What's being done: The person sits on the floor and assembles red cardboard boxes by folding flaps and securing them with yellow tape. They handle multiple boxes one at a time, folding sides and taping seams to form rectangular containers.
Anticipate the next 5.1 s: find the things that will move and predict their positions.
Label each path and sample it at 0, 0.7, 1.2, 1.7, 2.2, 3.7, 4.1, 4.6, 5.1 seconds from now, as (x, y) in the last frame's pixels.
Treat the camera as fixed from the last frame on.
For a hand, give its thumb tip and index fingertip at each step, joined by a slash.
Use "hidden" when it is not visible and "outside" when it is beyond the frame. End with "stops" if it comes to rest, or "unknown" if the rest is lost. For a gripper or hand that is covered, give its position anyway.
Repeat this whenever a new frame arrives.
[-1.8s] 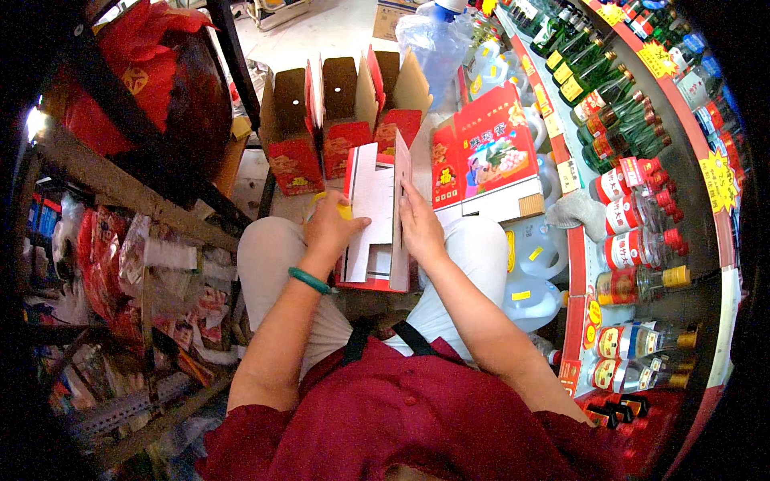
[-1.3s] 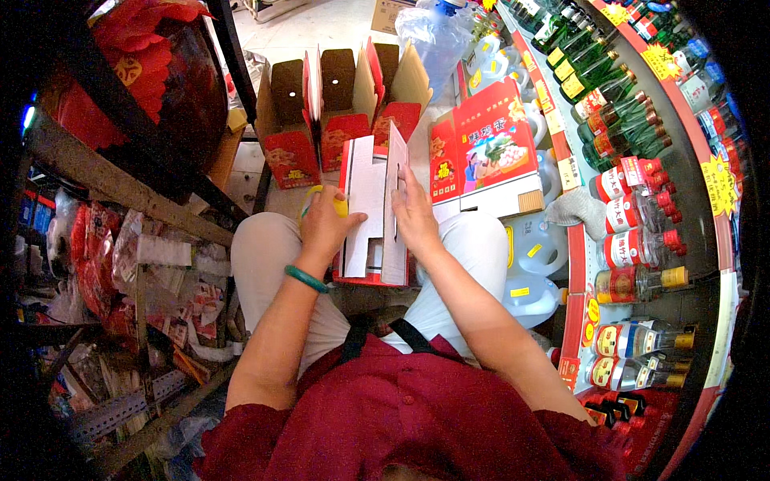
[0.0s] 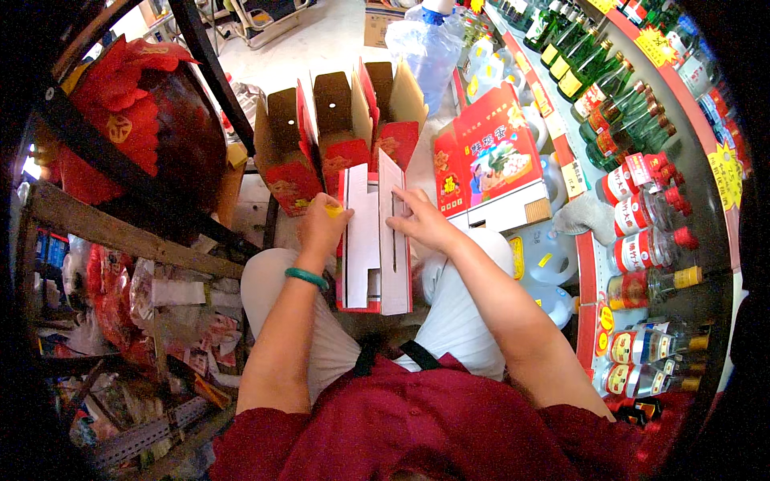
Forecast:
yellow tape roll: (332, 212) (338, 205) (335, 205) (330, 203) (328, 186) (319, 212) (321, 193) (301, 199) (313, 186)
left hand: (351, 211)/(334, 207) (358, 209)/(339, 199) (355, 210)/(337, 200) (347, 208)/(331, 200) (360, 190)/(342, 184) (336, 178)/(321, 188) (343, 198)/(318, 187) (345, 205)/(322, 191) (332, 191)/(307, 183)
right hand: (389, 223)/(394, 187) (392, 228)/(399, 189) (391, 227)/(397, 188) (382, 224)/(390, 185) (386, 229)/(394, 193) (369, 236)/(382, 201) (364, 239)/(388, 200) (360, 251)/(398, 206) (365, 263)/(400, 211)

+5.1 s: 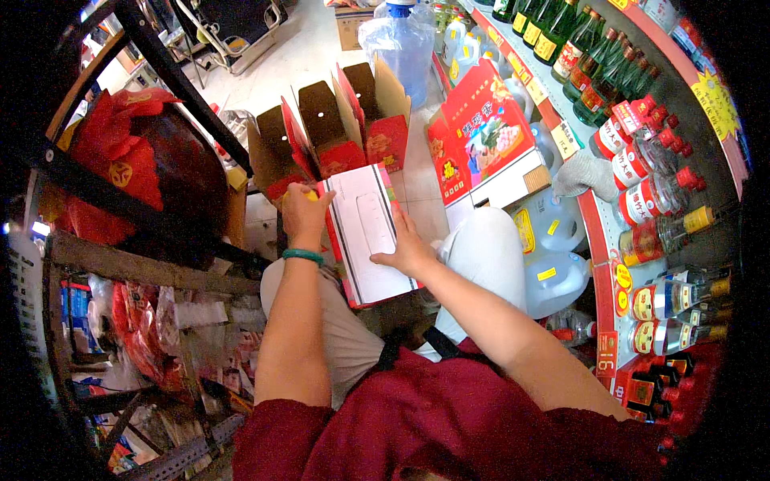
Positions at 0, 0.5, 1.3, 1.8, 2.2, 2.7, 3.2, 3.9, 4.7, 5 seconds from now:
red and white cardboard box: (369, 234) (377, 228) (389, 229) (373, 242) (377, 238) stops
yellow tape roll: (310, 196) (295, 211) (304, 238) (300, 278) (301, 269) (325, 239) (355, 234) (354, 237) (359, 230) (359, 232)
left hand: (329, 198)/(304, 194) (317, 209)/(295, 204) (327, 234)/(302, 233) (318, 262)/(294, 261) (320, 261)/(295, 259) (296, 222)/(301, 219) (330, 217)/(335, 214) (323, 226)/(326, 219) (312, 251)/(314, 240) (323, 258)/(321, 242)
right hand: (373, 261)/(398, 205) (403, 241)/(394, 182) (421, 225)/(454, 188) (404, 232)/(419, 193) (372, 259)/(369, 227) (371, 258)/(370, 222) (378, 259)/(374, 242) (382, 261)/(375, 247) (378, 251)/(379, 238) (376, 250)/(379, 238)

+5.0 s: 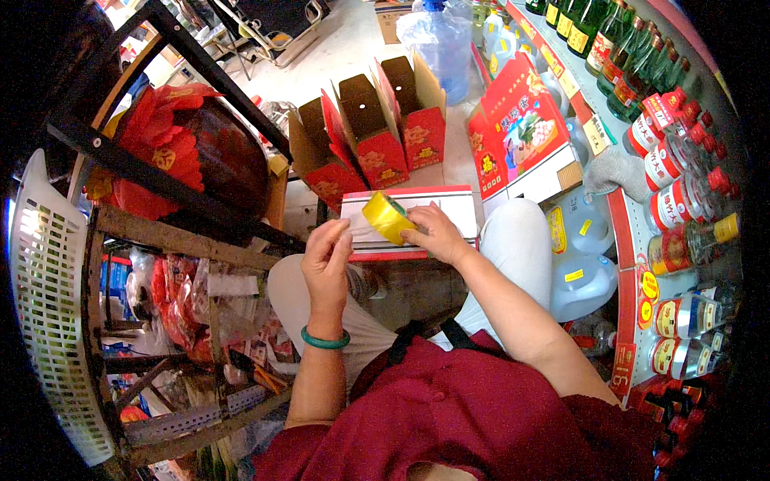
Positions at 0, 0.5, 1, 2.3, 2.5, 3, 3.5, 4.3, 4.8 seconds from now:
yellow tape roll: (389, 218) (393, 213) (395, 214) (393, 209) (395, 216) (413, 226) (466, 204) (455, 214) (456, 212)
left hand: (347, 238)/(346, 223) (373, 239)/(377, 222) (410, 292)/(416, 263) (358, 174)/(354, 179) (316, 171)/(316, 179) (333, 196)/(335, 198) (333, 201)/(336, 205) (320, 212)/(323, 220) (325, 218)/(325, 224)
right hand: (403, 236)/(408, 225) (398, 222)/(412, 227) (402, 221)/(411, 227) (403, 232)/(411, 224) (411, 226)/(416, 224) (426, 230)/(425, 228) (451, 202)/(468, 198) (437, 212)/(454, 208) (446, 206)/(455, 208)

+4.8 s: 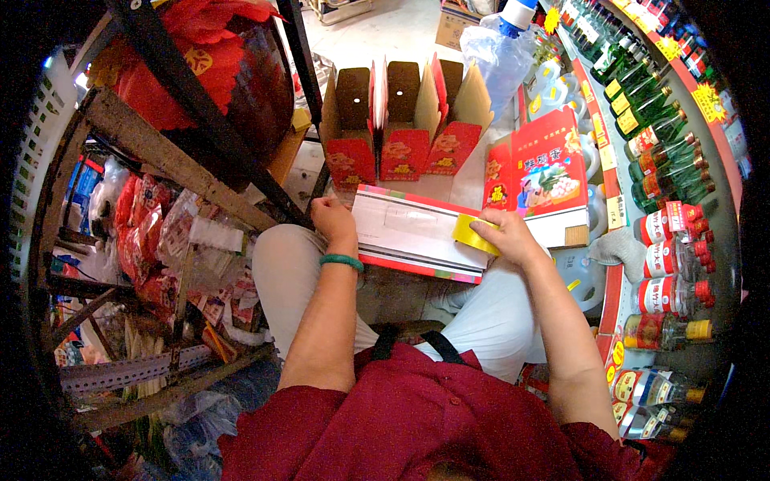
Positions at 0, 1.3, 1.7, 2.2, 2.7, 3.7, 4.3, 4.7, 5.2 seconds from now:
red and white cardboard box: (419, 232) (419, 234) (419, 232) (422, 231) (414, 234) (404, 233) (404, 231) stops
yellow tape roll: (478, 234) (474, 234) (474, 234) (473, 236) (505, 239) (495, 258) (487, 259) stops
left hand: (332, 192)/(329, 198) (344, 207)/(341, 213) (349, 186)/(350, 197) (373, 192)/(356, 204) (362, 195)/(348, 202) (348, 190)/(341, 201) (426, 212)/(421, 192) (451, 216)/(443, 200) (467, 215)/(453, 206)
right hand: (473, 226)/(475, 230) (465, 225)/(473, 227) (465, 225)/(473, 228) (468, 234)/(474, 232) (493, 229)/(507, 232) (478, 244)/(494, 249) (474, 242)/(487, 249) (471, 244)/(479, 247) (468, 243)/(475, 245)

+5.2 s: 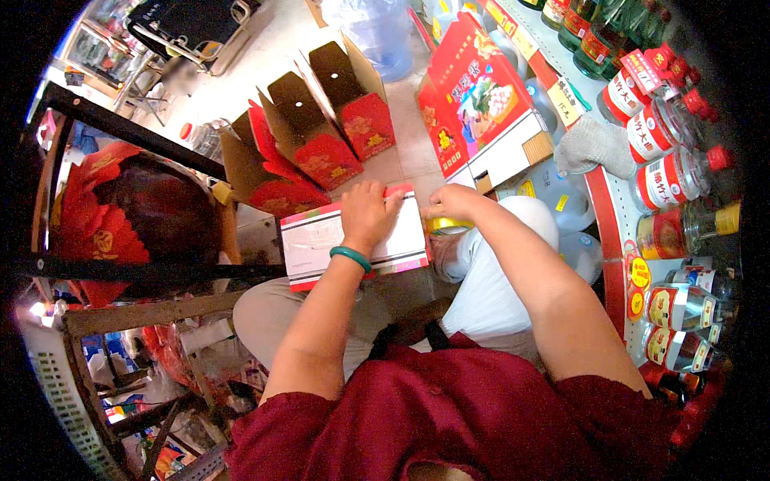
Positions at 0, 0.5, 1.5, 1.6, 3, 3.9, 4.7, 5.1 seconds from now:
red and white cardboard box: (354, 236) (349, 246) (334, 243) (334, 233) (341, 205) (332, 209) (334, 211) (346, 199)
yellow tape roll: (448, 224) (449, 216) (418, 292) (415, 291) (380, 288) stops
left hand: (400, 196)/(383, 194) (345, 245)/(321, 228) (351, 281)/(362, 274) (354, 279)/(361, 271) (370, 276)/(361, 269) (365, 270)/(365, 269) (364, 271)/(368, 267) (367, 262)/(370, 261)
right hand: (421, 219)/(435, 213) (425, 217)/(411, 183) (399, 278)/(416, 245) (397, 275)/(417, 246) (377, 261)/(392, 241) (352, 263)/(336, 233) (360, 266)/(337, 234) (367, 261)/(344, 229)

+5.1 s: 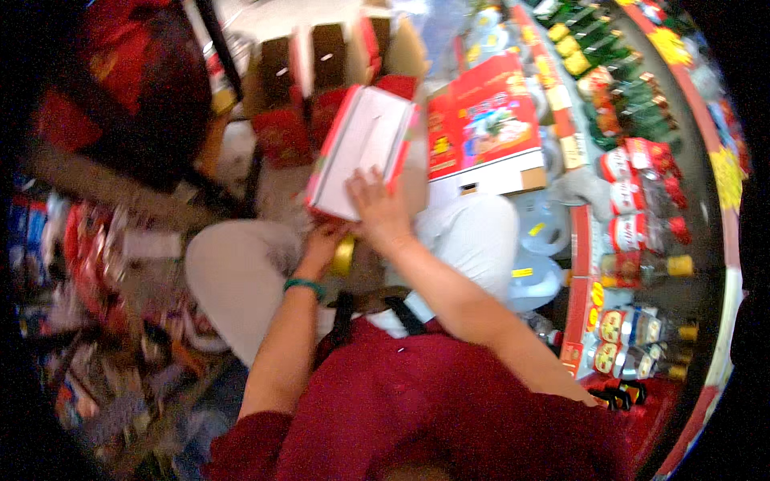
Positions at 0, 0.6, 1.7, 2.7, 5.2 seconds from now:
small teal cutter: hidden hidden (594, 129) (366, 241) (358, 230)
right hand: (355, 222)/(350, 180) (366, 224)/(364, 186) (596, 133)/(598, 129) (361, 243)/(366, 231) (374, 239)/(372, 234)

